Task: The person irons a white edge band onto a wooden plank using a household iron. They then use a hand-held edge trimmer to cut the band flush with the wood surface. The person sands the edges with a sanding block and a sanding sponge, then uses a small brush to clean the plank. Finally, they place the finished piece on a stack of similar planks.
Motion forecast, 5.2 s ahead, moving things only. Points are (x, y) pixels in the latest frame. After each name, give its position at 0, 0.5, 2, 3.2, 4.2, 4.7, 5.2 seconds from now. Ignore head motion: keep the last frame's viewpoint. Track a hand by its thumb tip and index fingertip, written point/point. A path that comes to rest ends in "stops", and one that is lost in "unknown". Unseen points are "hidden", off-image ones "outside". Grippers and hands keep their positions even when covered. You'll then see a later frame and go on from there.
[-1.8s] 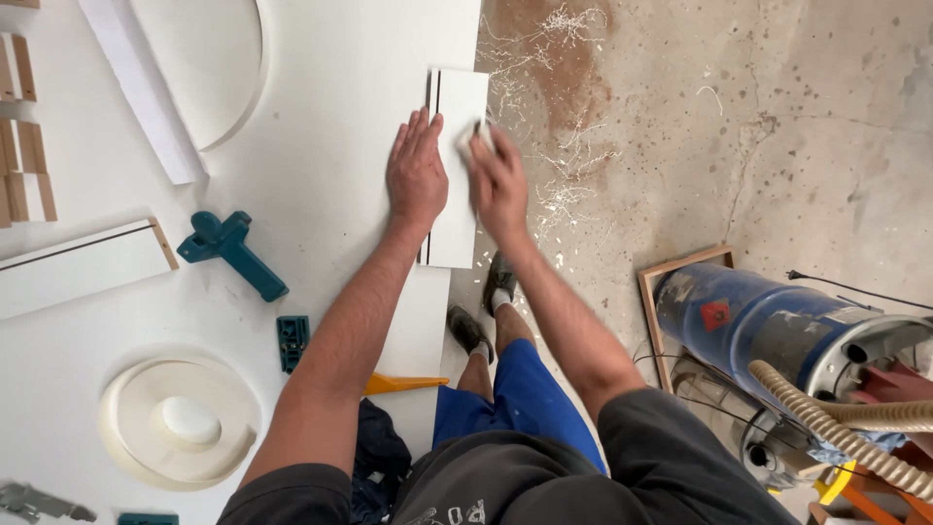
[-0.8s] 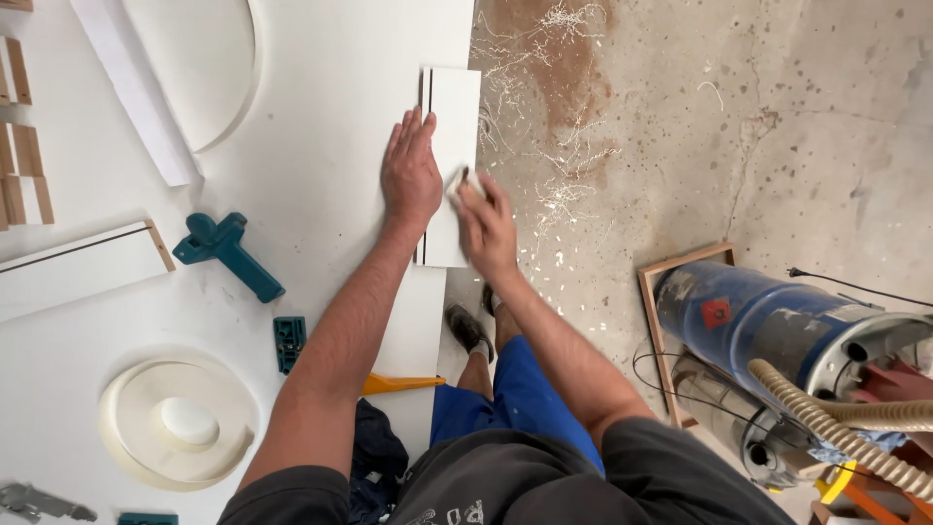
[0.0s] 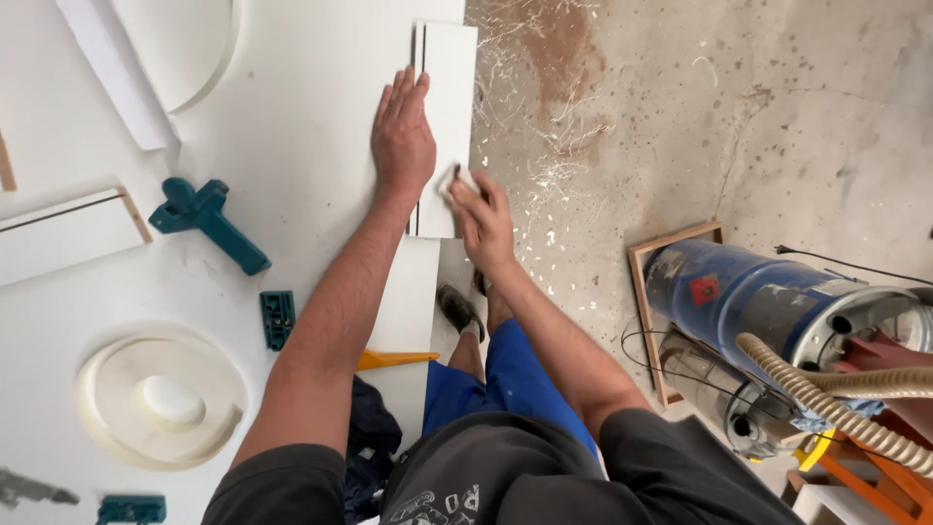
sanding block: (456, 184) (461, 226) (448, 175) (469, 49) (456, 155) (455, 74) (451, 50)
right hand: (459, 205)/(455, 187) (463, 248)/(460, 231) (456, 194)/(448, 182) (471, 71)/(466, 55) (463, 178)/(463, 158) (460, 77)/(454, 90) (455, 59)/(469, 28)

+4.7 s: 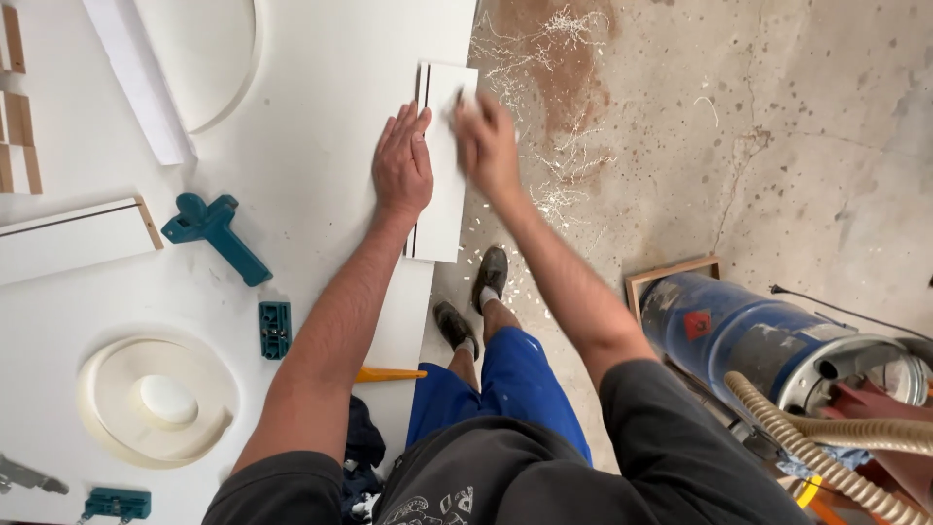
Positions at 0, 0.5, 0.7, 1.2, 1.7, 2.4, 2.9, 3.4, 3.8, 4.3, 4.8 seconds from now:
white grooved plank: (442, 162) (440, 160) (443, 162) (439, 158) (529, 243) (491, 295) (485, 186) (531, 173) (425, 120) (174, 109) (111, 30)
sanding block: (461, 106) (458, 84) (442, 219) (394, 324) stops
left hand: (416, 135)/(427, 109) (413, 135)/(427, 109) (413, 137)/(428, 111) (423, 134)/(427, 109) (540, 240)/(517, 251) (491, 321)/(477, 335) (482, 201)/(482, 228) (559, 166)/(535, 193) (389, 103)/(402, 146) (61, 110)/(127, 119) (97, 39)/(128, 31)
right hand: (464, 111)/(458, 122) (460, 94)/(477, 66) (441, 230)/(437, 227) (446, 245)/(468, 220) (563, 238)/(543, 226) (530, 320)/(524, 316) (577, 308)/(563, 305) (566, 144)/(546, 164) outside (314, 34)/(286, 43) outside

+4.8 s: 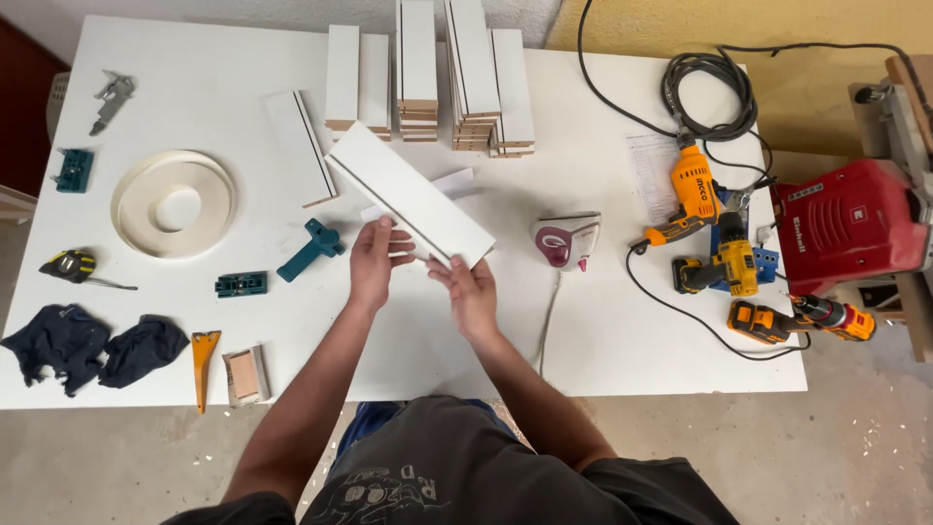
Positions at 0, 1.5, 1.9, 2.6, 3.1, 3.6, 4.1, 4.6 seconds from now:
white grooved plank: (411, 197) (425, 71) stops
white grooved plank: (299, 149) (294, 134) (283, 123) (426, 297) (418, 294) (413, 299) (401, 301) (403, 302)
white edge band strip: (435, 257) (435, 257) (435, 257) (435, 257) (435, 257) (437, 255) (416, 242) (418, 241)
left hand: (384, 219)/(396, 225) (330, 163)/(287, 167) (309, 173)/(261, 149) (388, 312)/(386, 305) (362, 323)/(356, 312) (359, 327)/(354, 304) (441, 329)/(423, 290) (404, 336)/(393, 300)
right hand: (455, 259)/(453, 253) (417, 322)/(419, 339) (438, 337)/(439, 344) (401, 326)/(404, 324) (328, 332)/(335, 294) (482, 260)/(475, 246) (434, 270)/(432, 272) (431, 272)/(431, 275)

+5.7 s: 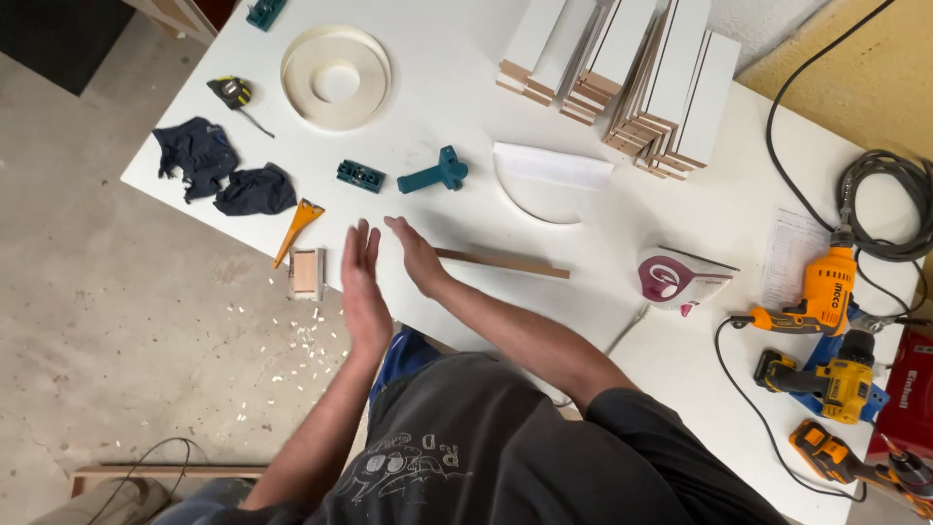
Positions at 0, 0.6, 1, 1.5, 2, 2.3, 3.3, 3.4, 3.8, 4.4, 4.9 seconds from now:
white edge band strip: (525, 211) (525, 211) (525, 211) (525, 211) (525, 211) (525, 211) (516, 206) (499, 224) (490, 318) (501, 265) (502, 263)
left hand: (352, 279)/(352, 231) (420, 271)/(415, 240) (414, 276)/(418, 250) (447, 266)/(446, 253) (446, 266)/(445, 254) (446, 266)/(445, 252) (397, 248)/(403, 231) (414, 249)/(419, 225) (438, 323)/(445, 296) (435, 255)/(433, 251) (435, 253)/(433, 246)
right hand: (399, 218)/(384, 219) (486, 243)/(501, 225) (390, 272)/(420, 223) (505, 295)/(539, 258) (483, 300)/(513, 263) (448, 300)/(477, 260) (552, 228)/(551, 229) (541, 240)/(537, 244) (545, 327)/(529, 320) (567, 273)/(567, 268) (570, 270)/(568, 266)

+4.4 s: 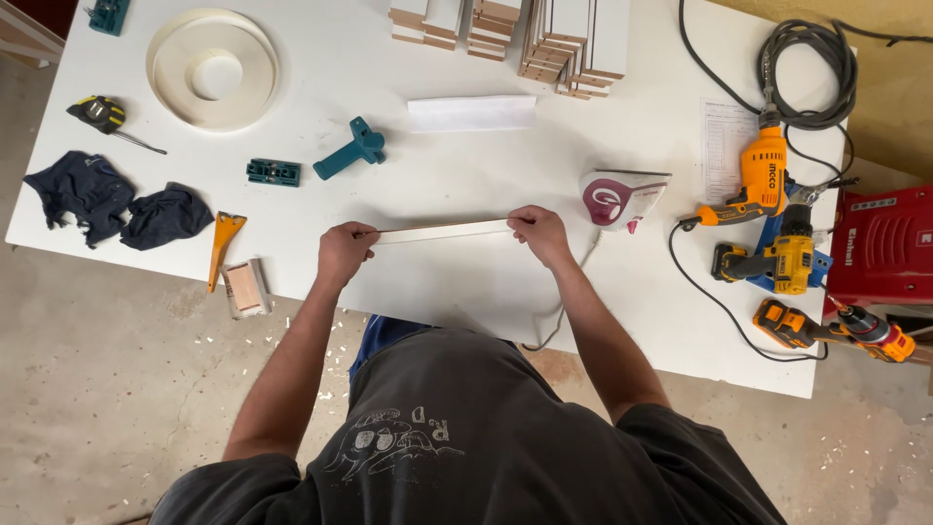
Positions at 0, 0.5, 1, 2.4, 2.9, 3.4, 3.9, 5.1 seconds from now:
white edge band strip: (445, 230) (446, 229) (445, 227) (458, 217) (444, 230) hidden hidden hidden
folded white paper sheet: (471, 114) (471, 114) (471, 114) (489, 174) (458, 232) stops
left hand: (374, 237)/(373, 233) (373, 236)/(370, 229) (373, 231)/(369, 228) (439, 166)/(442, 162) (440, 252)/(432, 231) (427, 238)/(430, 222) (425, 234)/(431, 236) (416, 237)/(421, 235)

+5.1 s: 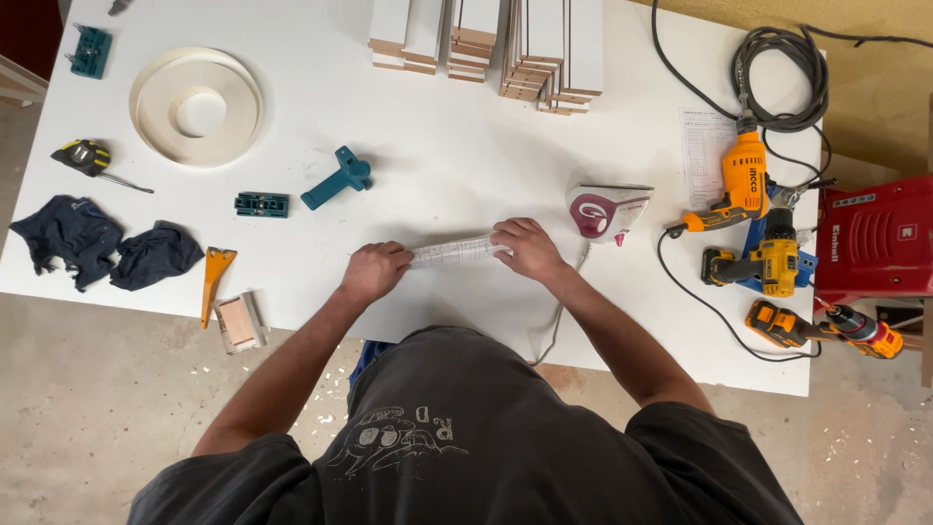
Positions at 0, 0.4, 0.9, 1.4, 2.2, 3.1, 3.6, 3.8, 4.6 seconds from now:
folded white paper sheet: (449, 252) (436, 252) (436, 253) (432, 257) stops
white and purple iron: (606, 211) (606, 211) (605, 191) (520, 253) (477, 252) (384, 265) (442, 258) (474, 252) (473, 254)
left hand: (409, 261)/(415, 259) (456, 252)/(454, 258) (454, 250)/(455, 255) (456, 252)/(457, 256) (389, 264)/(392, 265) (381, 275)/(370, 251) (378, 269)/(371, 260) stops
right hand: (496, 253)/(496, 244) (525, 252)/(525, 250) (586, 221)/(596, 218) (511, 240)/(534, 238) (467, 244)/(494, 239) (366, 262)/(399, 249) (427, 254)/(458, 240) (462, 247)/(491, 235) (461, 248)/(486, 234)

